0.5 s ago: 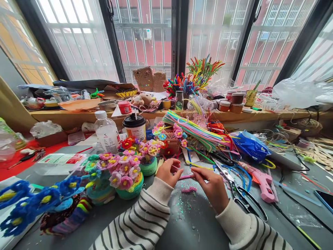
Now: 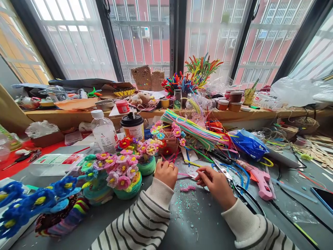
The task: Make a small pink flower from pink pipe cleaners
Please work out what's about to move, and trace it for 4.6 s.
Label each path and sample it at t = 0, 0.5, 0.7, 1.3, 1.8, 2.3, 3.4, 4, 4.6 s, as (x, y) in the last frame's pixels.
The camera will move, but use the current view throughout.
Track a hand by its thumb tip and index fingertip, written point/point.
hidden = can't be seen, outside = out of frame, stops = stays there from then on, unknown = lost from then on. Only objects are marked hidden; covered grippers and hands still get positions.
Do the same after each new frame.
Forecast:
pink pipe-cleaner flower with stem: (181, 176) (182, 169) (180, 168) (182, 166) (181, 166) (192, 177) (197, 180) (189, 188) (190, 177)
left hand: (175, 169)/(176, 173) (179, 167)/(182, 164) (178, 167)/(183, 163) (185, 166)/(178, 157) (182, 165)/(183, 164) (190, 179)/(193, 177) (198, 182)/(201, 180) (193, 189)/(196, 191) (191, 174)/(197, 182)
right hand: (200, 171)/(197, 172) (198, 171)/(196, 173) (196, 173)/(193, 172) (185, 192)/(183, 195) (181, 194)/(177, 196) (194, 180)/(191, 180) (206, 181)/(207, 170) (210, 171)/(213, 170) (197, 177)/(189, 169)

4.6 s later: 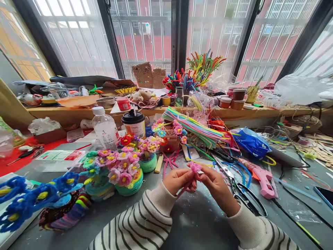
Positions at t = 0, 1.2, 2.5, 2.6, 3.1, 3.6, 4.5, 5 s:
pink pipe-cleaner flower with stem: (191, 175) (203, 191) (206, 185) (208, 182) (180, 158) (179, 158) (182, 159) (184, 157)
small silver scissors: (198, 173) (198, 173) (198, 173) (198, 173) (198, 173) (204, 177) (195, 177) (196, 178)
left hand: (193, 172)/(198, 180) (201, 189)/(200, 200) (201, 189)/(203, 195) (202, 191)/(206, 194) (187, 166)/(184, 163) (183, 163)/(182, 162) (187, 164)/(184, 162) (194, 175)/(193, 172)
right hand: (199, 175)/(191, 167) (201, 193)/(198, 189) (202, 190)/(199, 182) (206, 185)/(201, 179) (208, 173)/(209, 174) (214, 180)/(212, 179) (189, 184)/(193, 193) (191, 186)/(191, 191)

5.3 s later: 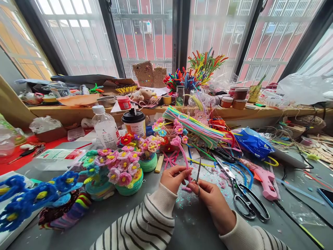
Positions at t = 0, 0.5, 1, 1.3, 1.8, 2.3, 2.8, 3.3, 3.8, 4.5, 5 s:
pink pipe-cleaner flower with stem: (184, 156) (173, 153) (177, 155) (176, 154) (177, 155) (178, 155) (184, 158) (182, 157) (179, 157) stops
small silver scissors: (198, 178) (191, 193) (191, 199) (190, 198) (196, 199) (198, 197) (196, 202) (195, 200) (195, 200) (195, 206) (197, 202)
left hand: (191, 169)/(192, 169) (182, 162)/(181, 162) (183, 162)/(184, 164) (182, 162)/(184, 164) (185, 163)/(186, 164) (185, 165)/(187, 165) (192, 170)/(194, 173) (189, 168)/(191, 168) (183, 162)/(184, 162) (187, 166)/(188, 167) (186, 165)/(185, 165)
right hand: (191, 184)/(189, 191) (193, 205)/(193, 215) (187, 210)/(199, 220) (186, 208)/(202, 218) (192, 209)/(210, 226) (200, 212)/(204, 227) (197, 221)/(203, 229) (195, 213)/(208, 224) (192, 210)/(207, 221) (196, 222)/(198, 227) (196, 213)/(201, 226)

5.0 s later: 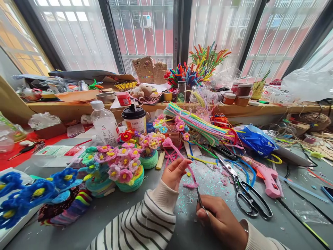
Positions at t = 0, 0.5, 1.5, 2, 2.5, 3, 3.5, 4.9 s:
left hand: (188, 162)/(187, 162) (186, 162)/(185, 161) (187, 162)/(188, 162) (186, 163)/(188, 163) (189, 165)/(192, 168) (193, 167)/(195, 171) (188, 163)/(190, 164) (190, 163)/(190, 160)
right hand: (199, 212)/(203, 224) (197, 208)/(205, 222) (198, 208)/(207, 224) (199, 210)/(210, 224) (207, 225)/(200, 228) (203, 221)/(204, 230) (197, 209)/(212, 225) (202, 214)/(211, 229)

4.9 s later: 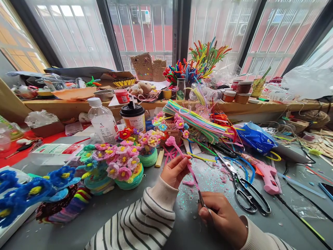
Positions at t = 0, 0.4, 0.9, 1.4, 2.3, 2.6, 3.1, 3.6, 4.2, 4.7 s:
pink pipe-cleaner flower with stem: (183, 156) (182, 156) (184, 157) (182, 157) (187, 157) (199, 157) (203, 156) (208, 160) (206, 157) (202, 155)
small silver scissors: (201, 199) (199, 197) (200, 198) (199, 196) (200, 199) (204, 189) (206, 186) (207, 187) stops
left hand: (189, 161)/(189, 157) (187, 159)/(186, 155) (190, 161)/(190, 158) (188, 159)/(187, 156) (192, 163)/(194, 161) (196, 166)/(196, 167) (206, 177)/(202, 183) (206, 181)/(201, 186) (208, 184)/(203, 188) (208, 182)/(202, 185)
right hand: (201, 211)/(210, 225) (197, 206)/(211, 221) (199, 207)/(207, 225) (197, 205)/(208, 222) (199, 212)/(206, 222) (199, 200)/(206, 212) (202, 195)/(208, 210) (211, 204)/(201, 209) (209, 203)/(204, 212) (202, 199)/(208, 209)

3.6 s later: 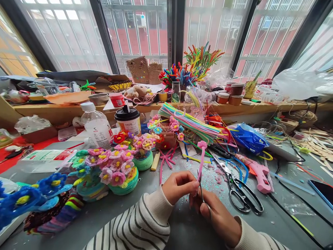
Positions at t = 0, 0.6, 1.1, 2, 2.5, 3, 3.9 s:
pink pipe-cleaner flower with stem: (201, 162) (199, 160) (196, 158) (199, 159) (195, 158) (191, 155) (196, 160)
left hand: (200, 184)/(195, 190) (201, 187)/(196, 191) (201, 185)/(196, 188) (198, 181)/(196, 187) (197, 180)/(194, 185) (197, 177)/(193, 183) (199, 180)/(195, 187)
right hand: (203, 207)/(195, 212) (202, 206)/(199, 216) (196, 202)/(202, 212) (209, 212)/(193, 216) (203, 208)/(198, 221) (198, 203)/(204, 221) (204, 200)/(205, 218)

